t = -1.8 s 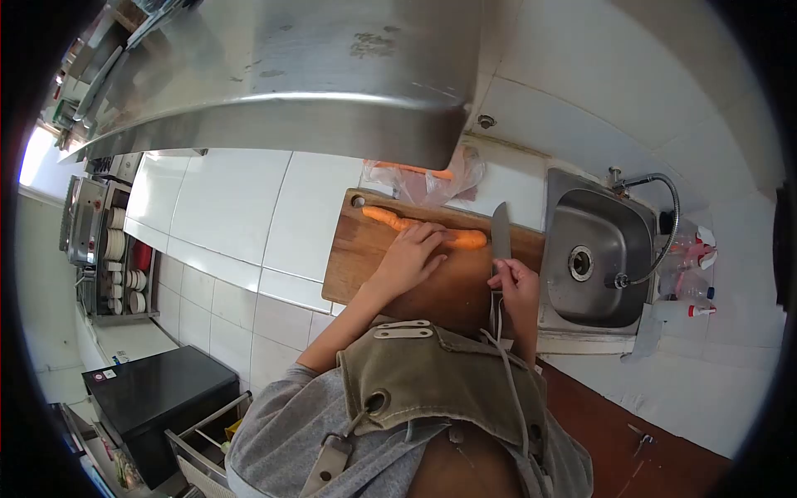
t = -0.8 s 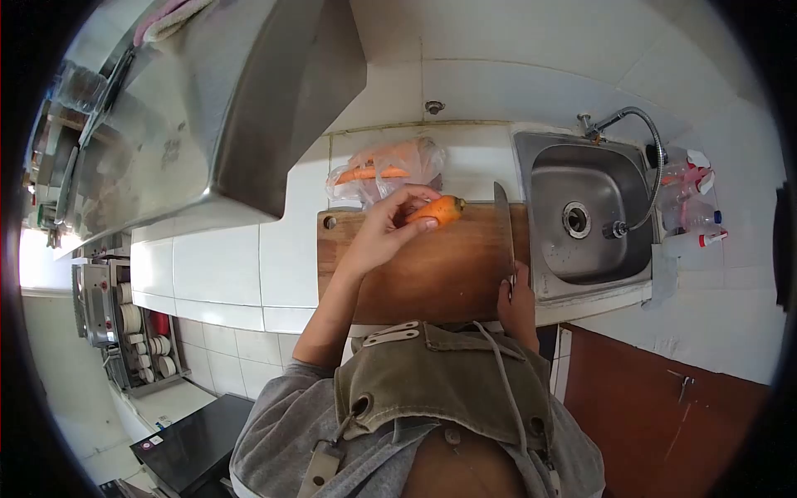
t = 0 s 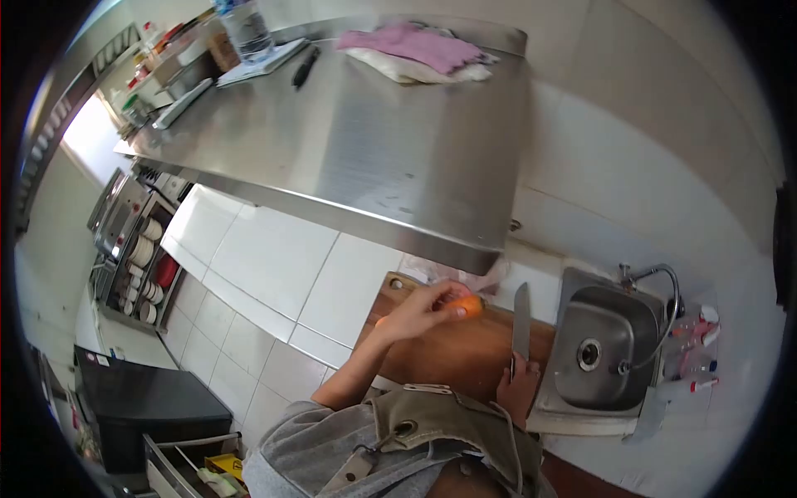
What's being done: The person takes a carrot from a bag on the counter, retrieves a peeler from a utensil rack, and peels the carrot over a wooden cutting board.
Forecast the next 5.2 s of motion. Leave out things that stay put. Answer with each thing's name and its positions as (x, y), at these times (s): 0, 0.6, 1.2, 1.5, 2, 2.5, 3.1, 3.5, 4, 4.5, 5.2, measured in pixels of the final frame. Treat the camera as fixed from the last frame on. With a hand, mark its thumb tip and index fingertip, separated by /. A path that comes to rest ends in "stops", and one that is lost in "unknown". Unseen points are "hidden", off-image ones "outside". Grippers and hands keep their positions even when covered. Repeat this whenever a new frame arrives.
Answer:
large orange carrot: (443, 309) (434, 342) (429, 442) outside outside hidden hidden hidden hidden hidden hidden
steel chef's knife: (521, 336) (521, 337) (510, 370) stops
left hand: (463, 312)/(468, 297) (465, 354)/(475, 338) (441, 453)/(462, 448) outside unknown
right hand: (509, 372)/(517, 354) (523, 368)/(532, 351) outside outside outside (175, 495)/(173, 491) (127, 497)/(126, 497) unknown

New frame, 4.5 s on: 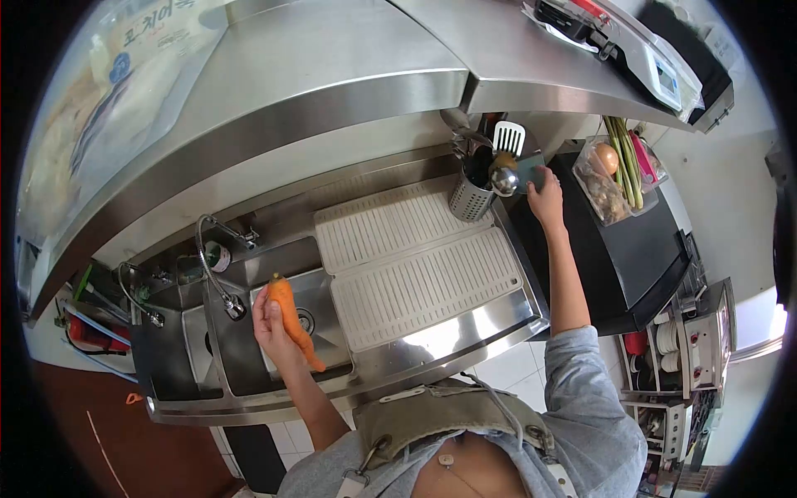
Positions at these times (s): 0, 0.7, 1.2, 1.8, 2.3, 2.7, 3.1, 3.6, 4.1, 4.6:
large orange carrot: (294, 325) (258, 361) (217, 463) outside (121, 479) (85, 424) (80, 411) (89, 426) (102, 457) (113, 470)
left hand: (271, 302)/(268, 289) (232, 342)/(227, 327) (197, 456)/(188, 446) outside (113, 477)/(114, 474) (79, 423)/(81, 419) (73, 409)/(75, 404) (83, 426)/(84, 421) (97, 459)/(99, 454) (112, 473)/(113, 470)
right hand: (532, 183)/(540, 167) (437, 280)/(438, 255) (360, 314)/(357, 290) (211, 394)/(204, 383) unknown

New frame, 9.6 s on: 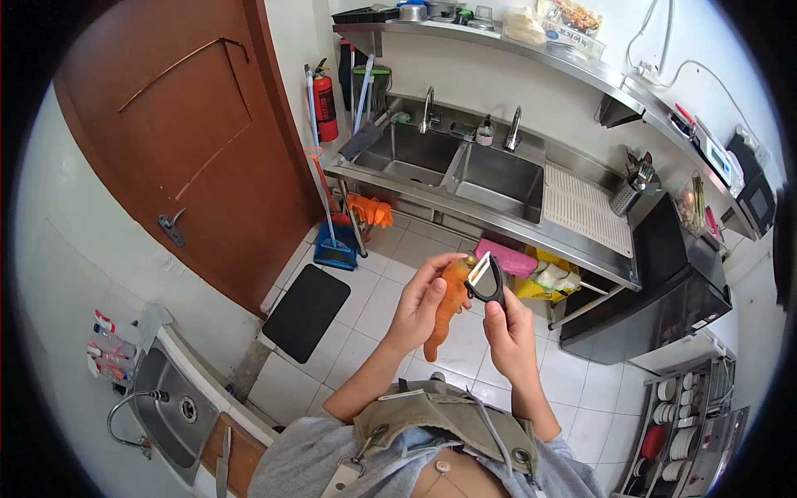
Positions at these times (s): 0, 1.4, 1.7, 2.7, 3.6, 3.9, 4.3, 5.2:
large orange carrot: (446, 306) (433, 282) (443, 276) (442, 283) (440, 282) (440, 278) (434, 282) (347, 318)
black Y-shaped peeler: (489, 285) (470, 267) (477, 266) (474, 272) (468, 261) (469, 259) (464, 258) (354, 282)
left hand: (443, 281)/(462, 258) (429, 265)/(439, 241) (440, 260)/(447, 236) (436, 262)/(445, 241) (428, 249)/(441, 234) (428, 246)/(441, 233) (421, 246)/(438, 234) (318, 292)/(323, 278)
right hand: (486, 300)/(481, 305) (461, 283)/(462, 283) (469, 282)/(470, 279) (465, 287)/(470, 286) (460, 275)/(469, 280) (460, 275)/(469, 278) (455, 275)/(462, 274) (358, 300)/(365, 299)

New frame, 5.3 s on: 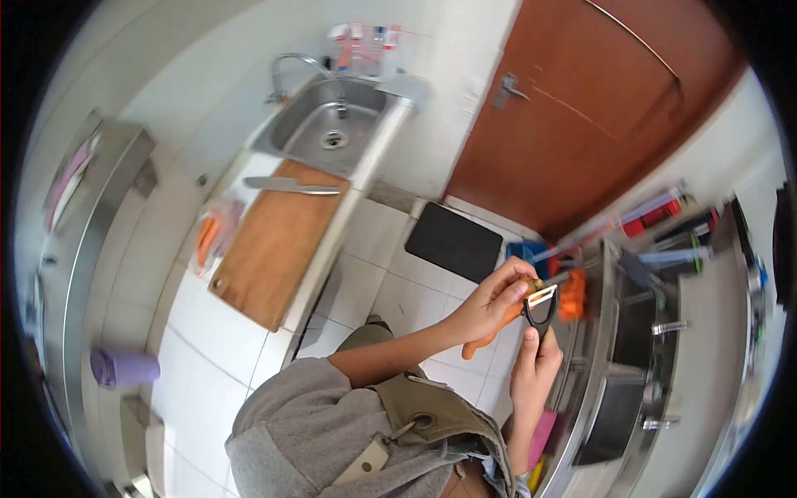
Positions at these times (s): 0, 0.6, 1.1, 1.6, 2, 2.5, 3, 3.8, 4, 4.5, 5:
large orange carrot: (501, 321) (297, 198) (248, 215) (229, 226) (208, 259) (200, 260) (184, 280) (204, 254) stops
black Y-shaped peeler: (540, 315) (314, 177) (246, 193) (241, 213) (264, 242) (271, 234) (273, 222) (210, 211) (198, 224) (194, 235) (198, 236)
left hand: (523, 285)/(533, 281) (284, 171)/(291, 164) (218, 207)/(223, 198) (194, 238)/(202, 223) (171, 276)/(179, 258) (164, 279)/(171, 260) (147, 305)/(152, 285) (168, 264)/(180, 246) (170, 255)/(185, 241) (170, 260)/(187, 253) (169, 264)/(188, 255)
right hand: (526, 327)/(523, 329) (306, 190)/(317, 189) (246, 203)/(252, 200) (244, 218)/(254, 213) (268, 245)/(279, 236) (278, 238)/(282, 229) (280, 227)/(282, 217) (212, 217)/(219, 217) (201, 229)/(211, 231) (198, 241)/(205, 244) (200, 244)/(205, 244)

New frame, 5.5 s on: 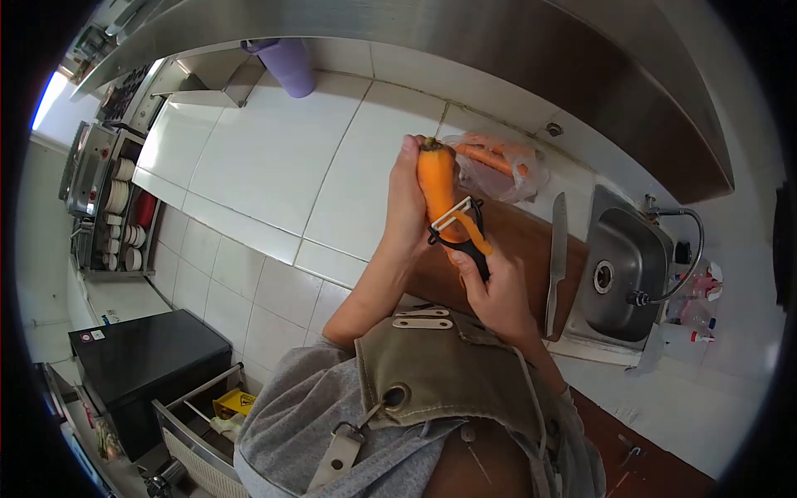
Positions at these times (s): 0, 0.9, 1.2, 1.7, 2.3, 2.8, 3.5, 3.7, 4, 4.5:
large orange carrot: (441, 202) (394, 173) (403, 174) (407, 184) (421, 191) (416, 200) (409, 191) (409, 190) (412, 192) (388, 181)
black Y-shaped peeler: (466, 238) (476, 266) (500, 273) (516, 266) (490, 213) (441, 176) (441, 221) (442, 233) (455, 253) (493, 249)
left hand: (396, 134)/(439, 159) (323, 98)/(370, 110) (337, 105)/(378, 113) (363, 119)/(400, 128) (397, 128)/(429, 148) (394, 136)/(425, 149) (381, 128)/(413, 147) (381, 128)/(413, 146) (382, 127)/(415, 145) (323, 129)/(361, 134)
right hand: (456, 255)/(464, 249) (472, 277)/(481, 282) (497, 282)/(508, 291) (513, 280)/(519, 274) (478, 228)/(477, 238) (438, 192)/(436, 209) (439, 231)/(443, 247) (447, 243)/(454, 258) (455, 261)/(465, 275) (486, 270)/(494, 270)

